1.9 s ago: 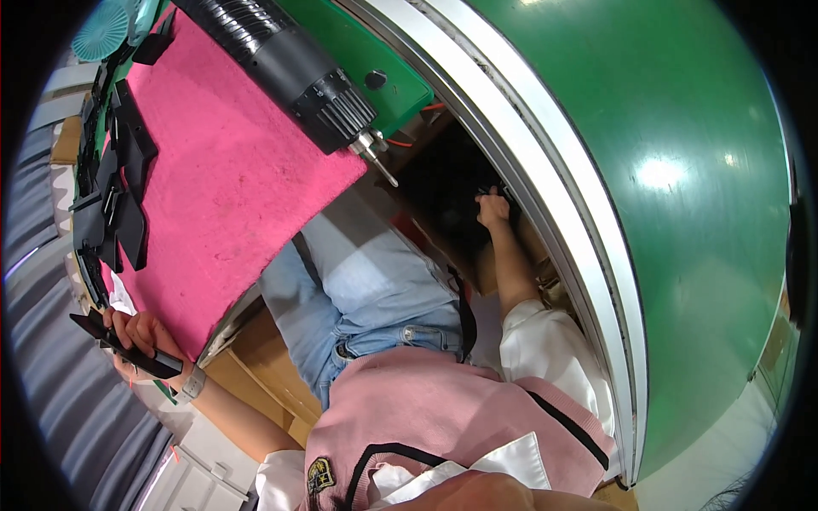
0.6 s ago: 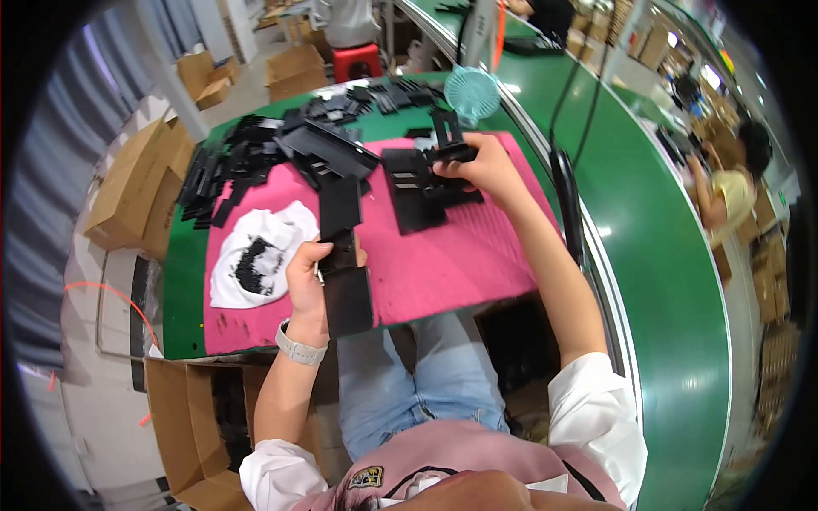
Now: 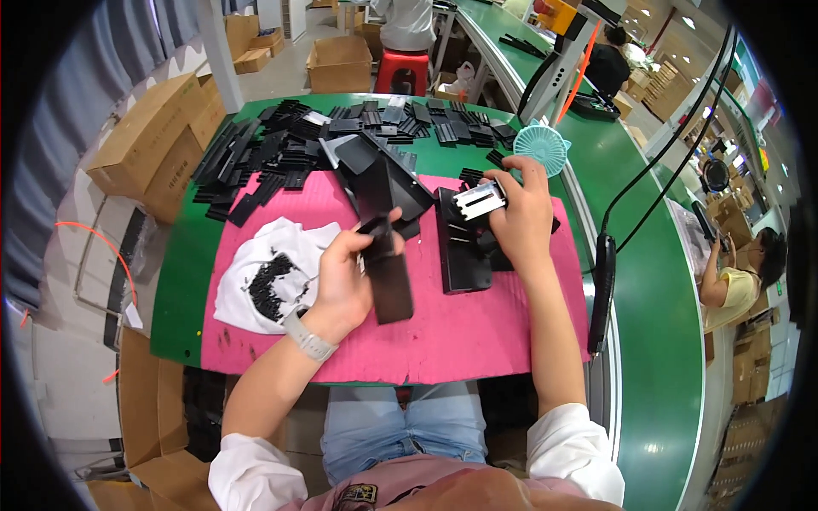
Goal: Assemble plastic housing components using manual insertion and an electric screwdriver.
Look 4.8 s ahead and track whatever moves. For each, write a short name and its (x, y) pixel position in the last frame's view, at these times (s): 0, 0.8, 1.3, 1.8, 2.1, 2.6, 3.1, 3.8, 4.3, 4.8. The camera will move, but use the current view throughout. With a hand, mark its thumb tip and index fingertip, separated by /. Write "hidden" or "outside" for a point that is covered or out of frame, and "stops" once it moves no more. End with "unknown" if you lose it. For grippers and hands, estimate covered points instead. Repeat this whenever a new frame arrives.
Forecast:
black plastic housing plate with metal pins: (382, 243) (398, 256) (370, 237) (424, 265) (415, 304) (397, 269) (407, 280) stops
slotted black plastic bracket: hidden (422, 250) (376, 233) hidden hidden hidden hidden hidden hidden hidden
left hand: (361, 232)/(392, 212) (384, 262)/(387, 222) (373, 243)/(359, 213) (347, 231)/(424, 238) (418, 276)/(440, 276) (380, 242)/(406, 237) (393, 251)/(422, 253) (394, 250)/(421, 253) (381, 254)/(410, 260) (394, 259)/(418, 257)
right hand: (497, 193)/(489, 176) (449, 238)/(443, 220) (438, 234)/(430, 207) (466, 260)/(445, 237) (437, 278)/(430, 234) (420, 282)/(429, 275) (420, 299)/(427, 291) (422, 299)/(429, 292) (430, 292)/(441, 288) (423, 295)/(436, 289)

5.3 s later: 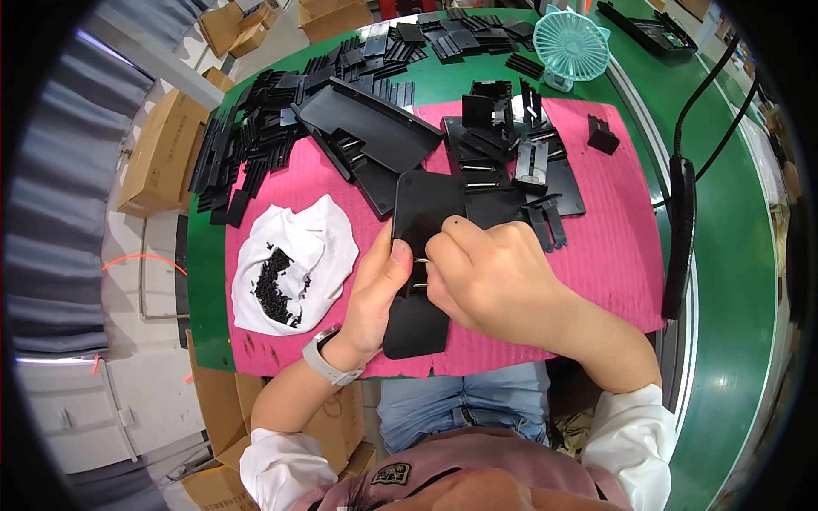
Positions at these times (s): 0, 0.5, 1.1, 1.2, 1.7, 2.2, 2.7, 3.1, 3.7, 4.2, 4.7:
black plastic housing plate with metal pins: (421, 264) (420, 265) (415, 263) (418, 263) (410, 263) (411, 268) (411, 265) (423, 262) (437, 262) (440, 262) (444, 250)
small black ribbed cover plate: (524, 65) (524, 65) (524, 65) (524, 65) (524, 65) (524, 65) (524, 65) (524, 65) (524, 65) (514, 62) (501, 99)
left hand: (402, 237)/(433, 212) (403, 239)/(433, 213) (381, 233)/(427, 230) (390, 241)/(427, 219) (366, 240)/(417, 231) (379, 240)/(427, 225) (385, 240)/(424, 235) (406, 236)/(439, 223) (412, 231)/(434, 222) (423, 230)/(440, 217) (417, 219)/(432, 215)
right hand: (444, 270)/(451, 262) (440, 270)/(449, 263) (427, 271)/(447, 262) (428, 271)/(449, 263) (428, 272)/(444, 261) (438, 283)/(446, 274) (438, 276)/(450, 266) (461, 220)/(484, 213) (594, 137)/(596, 124) (531, 61)/(530, 55) (512, 56)/(501, 44)

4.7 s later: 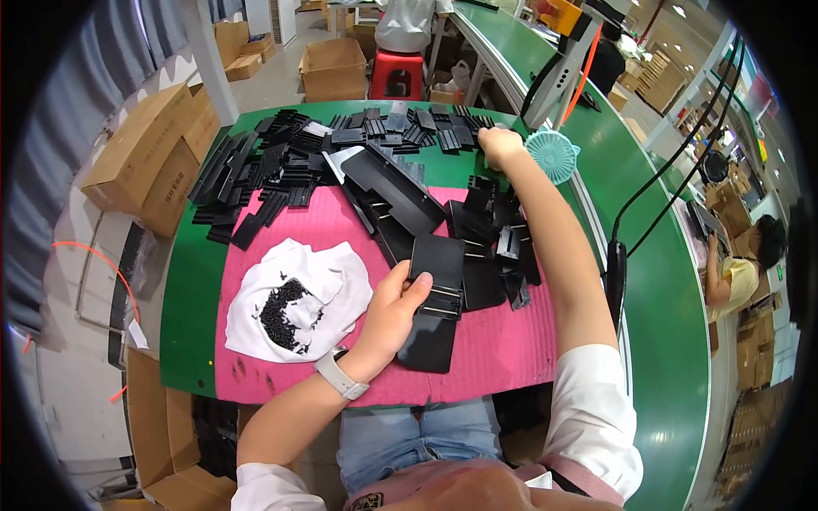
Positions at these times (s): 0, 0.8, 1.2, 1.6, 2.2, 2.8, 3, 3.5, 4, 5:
black plastic housing plate with metal pins: (433, 303) (421, 287) (421, 296) (422, 289) (429, 294) (418, 330) stops
small black ribbed cover plate: (492, 192) (466, 268) (446, 288) (440, 286) (435, 290) (424, 325) stops
black electric screwdriver: (615, 284) (615, 284) (615, 284) (615, 284) (615, 284) (615, 284) (615, 284) (611, 280) (605, 282) (576, 289)
left hand: (426, 273)/(433, 272) (407, 258)/(421, 250) (412, 265)/(424, 264) (408, 258)/(422, 256) (401, 258)/(429, 256) (392, 302)/(381, 291) (299, 297)/(287, 289) (278, 277)/(274, 279) (335, 279)/(340, 275) (413, 285)/(426, 286)
right hand: (492, 155)/(486, 144) (479, 277)/(486, 254) (450, 305)/(446, 280) (443, 303)/(446, 284) (439, 307)/(452, 288) (433, 343)/(436, 318) (433, 342)/(430, 321) (598, 276)/(614, 259) (588, 286)/(602, 263) (643, 298)/(607, 230)

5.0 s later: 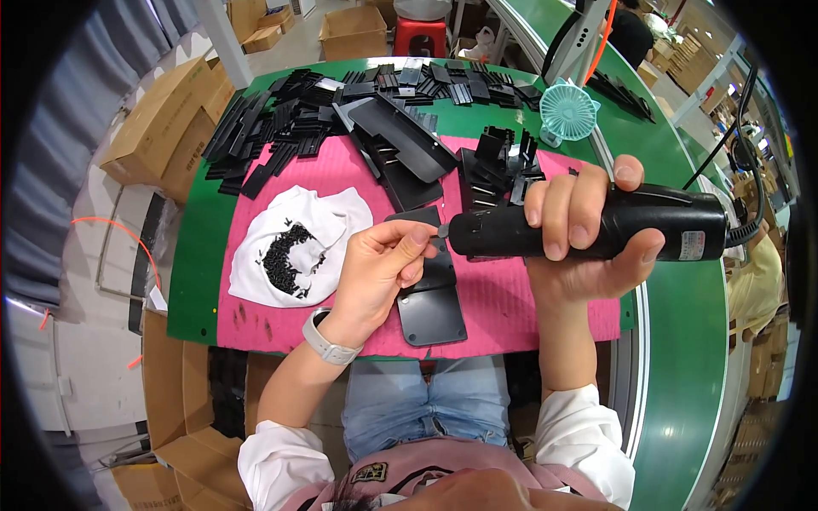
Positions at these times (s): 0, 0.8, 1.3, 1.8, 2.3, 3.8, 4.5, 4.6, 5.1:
black electric screwdriver: (588, 226) (577, 193) (537, 192) (529, 189) (530, 233) (485, 206) (453, 195) (450, 193) (471, 226)
left hand: (416, 229)/(431, 231) (394, 261)/(374, 223) (409, 273)/(396, 244) (410, 273)/(395, 244) (381, 248)/(385, 242) (409, 268)/(397, 248) stops
right hand: (668, 247)/(624, 163) (573, 187)/(545, 147) (460, 222)/(481, 191) (453, 224)/(472, 197) (626, 229)/(575, 160) (426, 229)/(437, 191) (394, 236)/(409, 202) (389, 237)/(407, 203) (395, 271)/(405, 222)

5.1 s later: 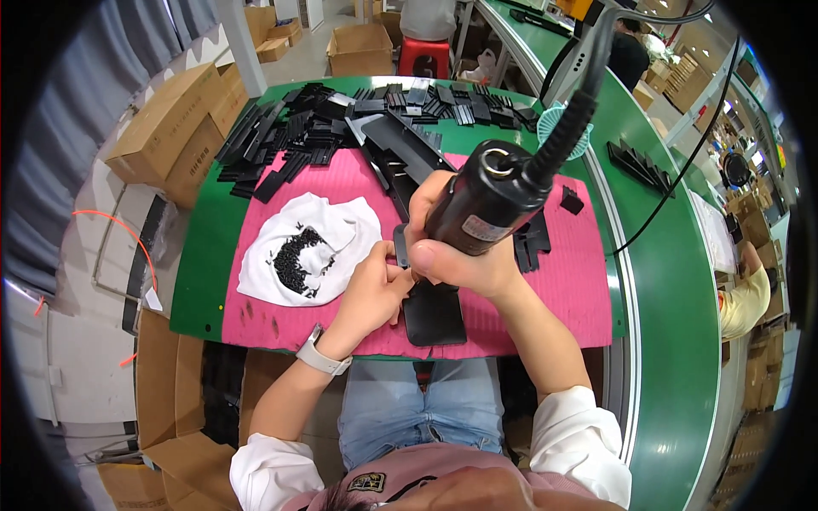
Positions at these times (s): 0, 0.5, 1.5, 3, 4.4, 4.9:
black electric screwdriver: (476, 207) (609, 314) (621, 263) stops
black plastic housing plate with metal pins: (406, 144) (406, 144) (406, 144) (386, 167) (414, 193) (434, 223)
slotted black plastic bracket: hidden hidden hidden hidden (482, 193) (454, 230)
left hand: (412, 273)/(400, 258) (425, 276)/(406, 248) (158, 345)/(161, 346) (347, 150)/(354, 131) (393, 175)/(416, 167) (439, 221)/(429, 183)
right hand: (405, 258)/(414, 218) (646, 357)/(642, 299) (607, 250)/(626, 229) (483, 185)/(453, 193) (491, 188)/(489, 160) (465, 228)/(467, 177)

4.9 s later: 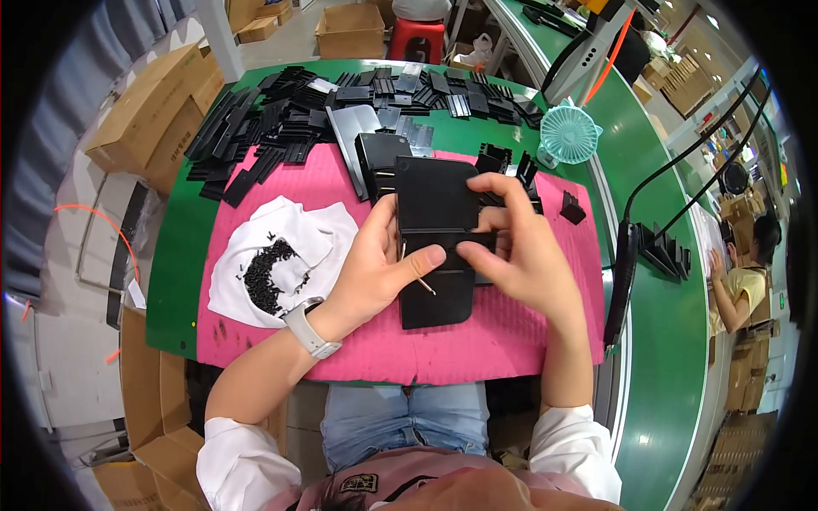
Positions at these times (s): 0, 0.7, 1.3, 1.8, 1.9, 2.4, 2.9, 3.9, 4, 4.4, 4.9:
black plastic housing plate with metal pins: (436, 243) (411, 243) (411, 246) (413, 244) (412, 245) (406, 249) (438, 257) (424, 262) (422, 260) (407, 257) (427, 263)
slotted black plastic bracket: (458, 252) (418, 245) (419, 249) (422, 249) (420, 249) hidden hidden hidden hidden hidden (429, 261)
stack of black housing plates: (662, 252) (662, 252) (669, 272) (678, 292) (680, 296) (718, 318) (507, 115) (309, 122) stops
small flat black plastic part: hidden hidden (695, 289) (695, 289) (695, 289) (695, 289) (695, 289) (695, 289) (695, 289) (695, 289) (701, 326)
left hand: (443, 244)/(432, 194) (414, 238)/(408, 199) (412, 241)/(409, 204) (415, 240)/(413, 202) (416, 240)/(414, 203) (418, 248)/(412, 208) (442, 252)/(432, 224) (437, 256)/(434, 221) (430, 255)/(429, 222) (416, 252)/(415, 219) (424, 258)/(435, 230)
right hand: (471, 249)/(478, 190) (670, 259)/(688, 252) (635, 273)/(660, 246) (656, 262)/(666, 253) (661, 266)/(669, 260) (732, 337)/(743, 334) (593, 107)/(591, 68) (503, 235)/(498, 208) (624, 270)/(632, 255) (684, 297)/(714, 304) (692, 313)/(705, 316)

